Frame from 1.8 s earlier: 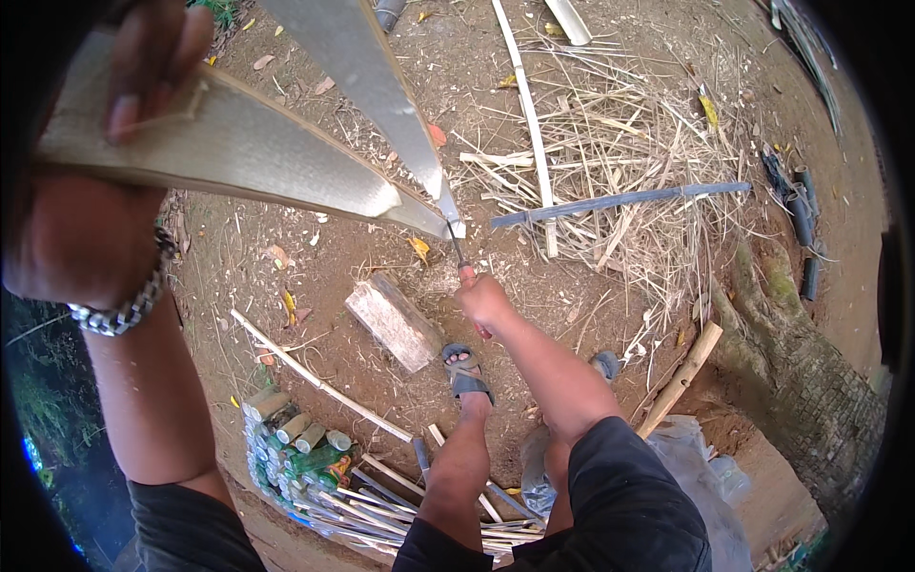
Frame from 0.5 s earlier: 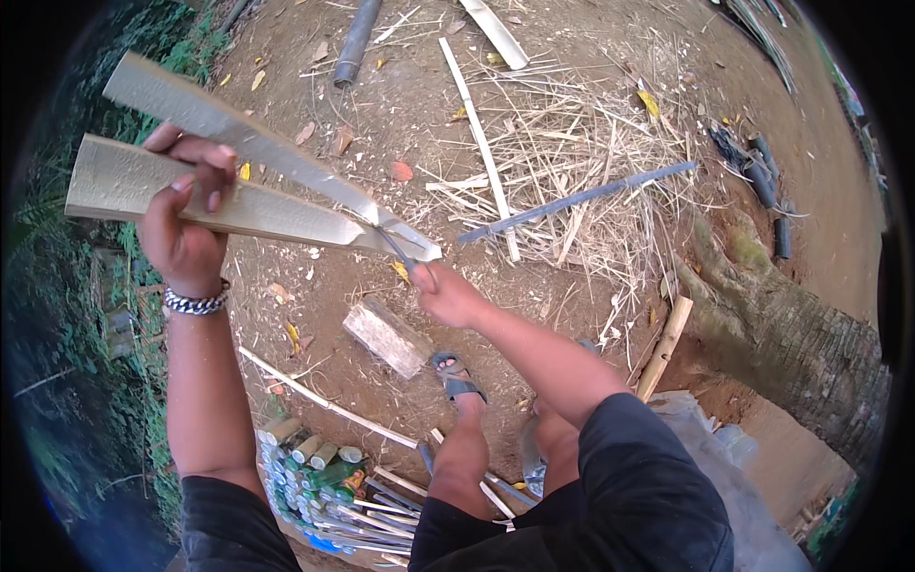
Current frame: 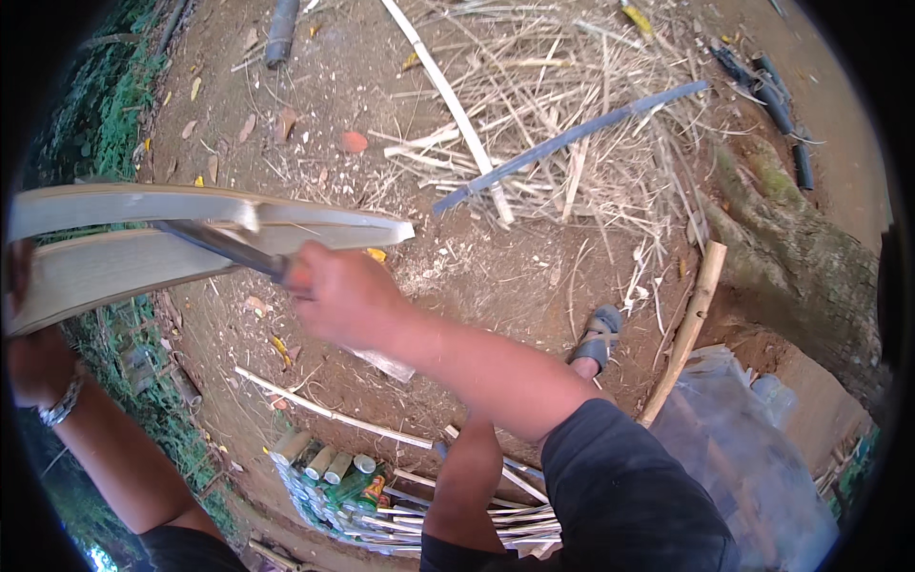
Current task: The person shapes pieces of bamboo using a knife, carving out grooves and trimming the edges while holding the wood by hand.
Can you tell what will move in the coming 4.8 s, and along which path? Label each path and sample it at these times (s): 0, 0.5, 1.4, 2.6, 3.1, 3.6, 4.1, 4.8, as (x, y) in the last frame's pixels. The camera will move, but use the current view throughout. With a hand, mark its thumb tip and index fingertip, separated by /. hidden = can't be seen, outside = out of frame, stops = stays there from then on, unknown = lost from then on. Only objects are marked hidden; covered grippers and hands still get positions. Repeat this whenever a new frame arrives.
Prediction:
machete with wooden handle: (236, 252) (464, 226) hidden hidden hidden hidden (36, 402) (69, 426)
wide bamboo slat: (134, 238) (187, 206) (96, 303) hidden hidden hidden hidden (85, 429)
narrow pale bamboo strip: (186, 207) (467, 94) (505, 41) stops
right hand: (317, 290)/(313, 268) (467, 253)/(473, 250) (596, 384)/(611, 377) outside unknown

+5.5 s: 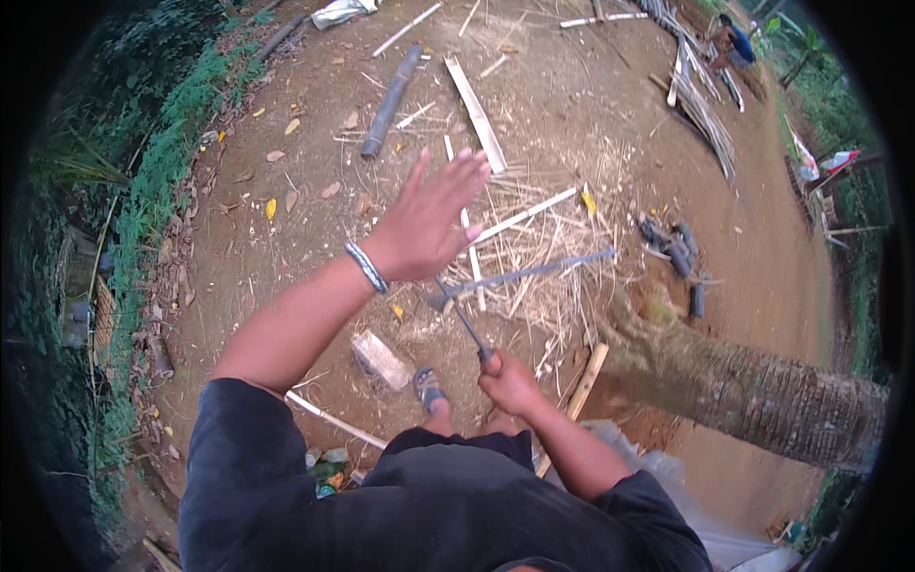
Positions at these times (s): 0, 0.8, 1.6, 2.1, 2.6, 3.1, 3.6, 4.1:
machete with wooden handle: (460, 315) (466, 275) (434, 238) (452, 273) (479, 275) (508, 269) (485, 262) (510, 235)
wide bamboo slat: (440, 300) (444, 272) (441, 250) (490, 219) (546, 203) (586, 205) (552, 214) (590, 238)
left hand: (479, 230)/(483, 165) (431, 229)/(446, 212) (436, 233)/(428, 230) (494, 199)/(487, 193) (545, 189)/(536, 195) (588, 196)/(572, 203) (566, 183)/(555, 190) (586, 240)/(583, 228)
right hand: (483, 376)/(490, 368) (494, 329)/(498, 318) (453, 306)/(461, 300) (446, 307)/(453, 306) (474, 292)/(477, 292) (507, 284)/(512, 277) (470, 283)/(472, 283) (483, 302)/(487, 306)

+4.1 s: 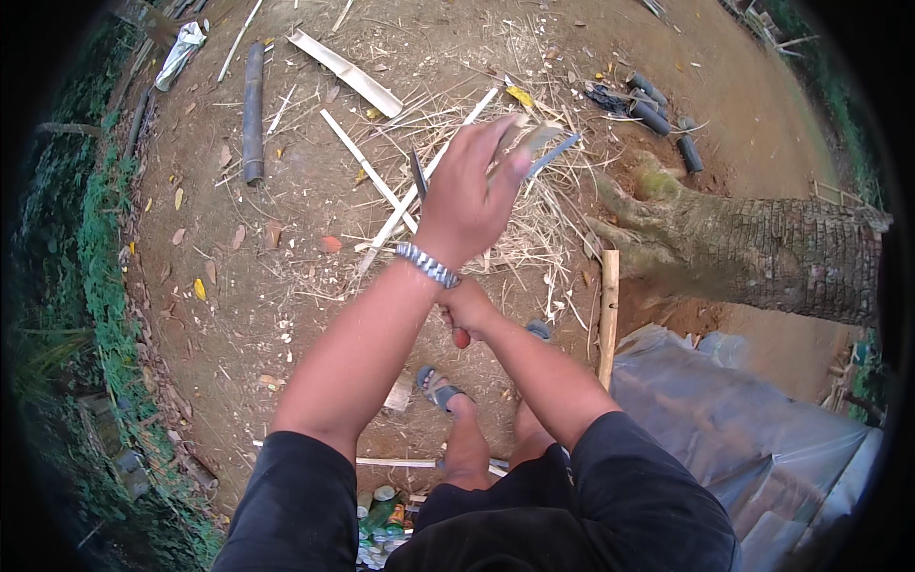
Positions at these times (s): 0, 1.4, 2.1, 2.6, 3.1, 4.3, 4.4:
machete with wooden handle: (422, 186) (410, 354) (362, 285) (375, 294) (398, 298) (415, 331) (409, 334)
wide bamboo slat: (522, 143) (363, 152) (301, 258) (320, 248) (359, 224) (370, 211) (344, 255)
left hand: (514, 152)/(502, 131) (402, 163)/(354, 134) (290, 249)/(281, 207) (322, 218)/(312, 189) (380, 199)/(361, 189) (372, 221)/(357, 209) (335, 213)/(322, 207)
right hand: (428, 294)/(437, 296) (378, 319)/(388, 308) (379, 315)/(392, 296) (381, 331)/(398, 319) (401, 328)/(411, 316) (433, 364)/(438, 353) (445, 381)/(450, 370)

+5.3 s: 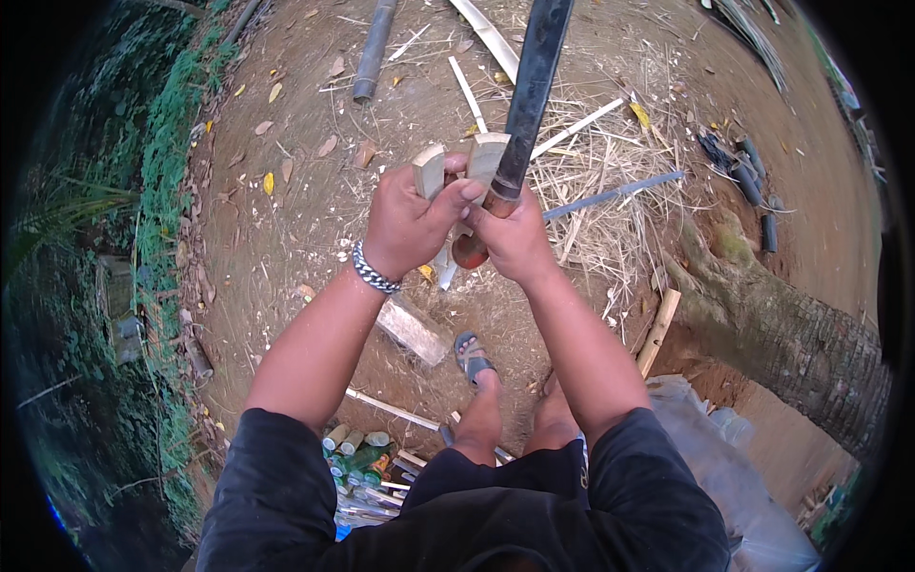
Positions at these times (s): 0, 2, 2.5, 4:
machete with wooden handle: (526, 114) (470, 263) (456, 257) (469, 260)
wide bamboo slat: (460, 207) (431, 163) (415, 158) (356, 203)
left hand: (470, 180)/(471, 174) (410, 93)/(401, 96) (378, 80)/(369, 95) (177, 124)/(188, 113)
right hand: (454, 205)/(471, 193) (481, 328)/(492, 311) (474, 324)/(488, 310) (480, 283)/(480, 285)

